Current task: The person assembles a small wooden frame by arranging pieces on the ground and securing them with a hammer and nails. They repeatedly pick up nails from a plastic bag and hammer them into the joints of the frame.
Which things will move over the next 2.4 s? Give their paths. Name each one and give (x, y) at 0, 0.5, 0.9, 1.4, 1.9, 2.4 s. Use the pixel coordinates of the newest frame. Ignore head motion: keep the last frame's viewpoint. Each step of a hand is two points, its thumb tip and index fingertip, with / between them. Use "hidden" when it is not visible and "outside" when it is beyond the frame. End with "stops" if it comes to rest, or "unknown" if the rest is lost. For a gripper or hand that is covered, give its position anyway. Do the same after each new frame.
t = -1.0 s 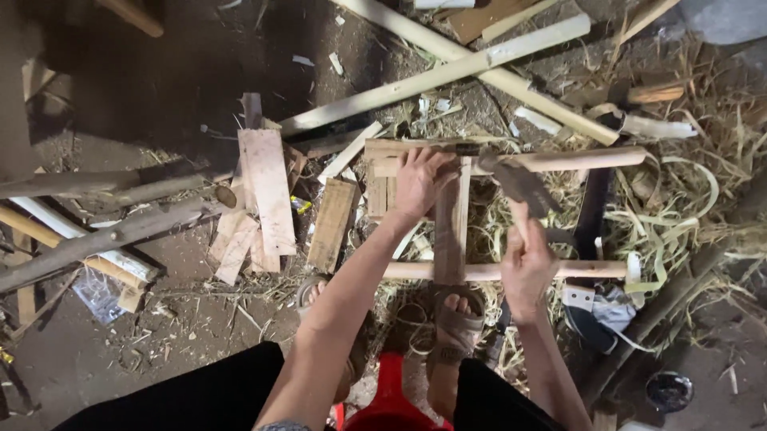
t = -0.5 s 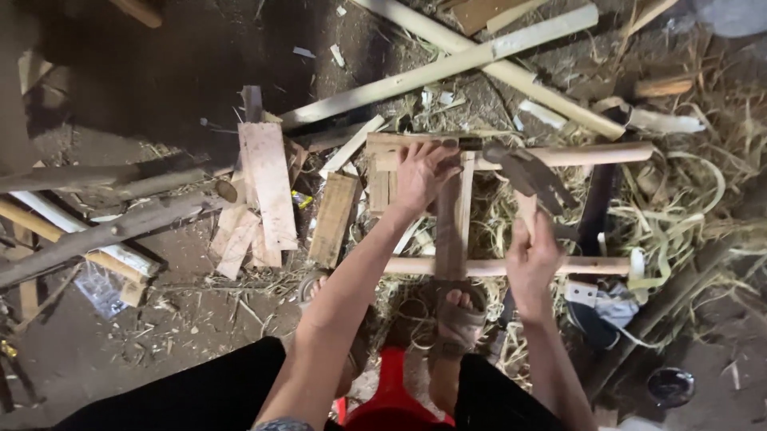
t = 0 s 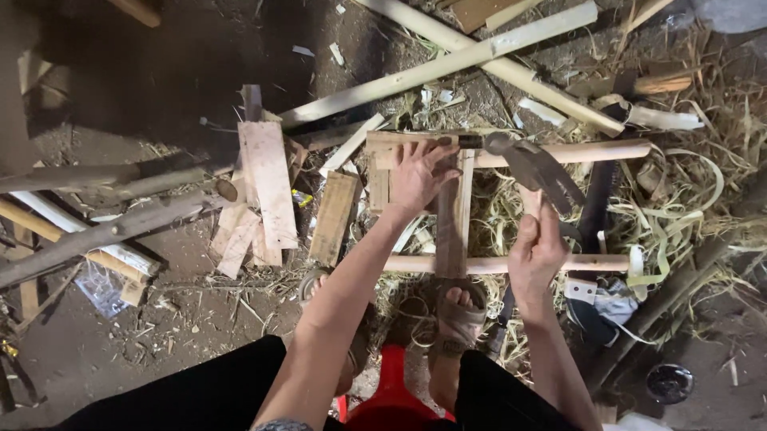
claw hammer with wooden handle: (531, 186) (545, 187) (525, 188) (546, 182) (533, 184) (527, 189)
right hand: (529, 217)/(528, 204) (542, 220)/(537, 214) (526, 218)/(527, 207) (541, 216)/(544, 200) (536, 213)/(530, 207) (531, 215)/(531, 199)

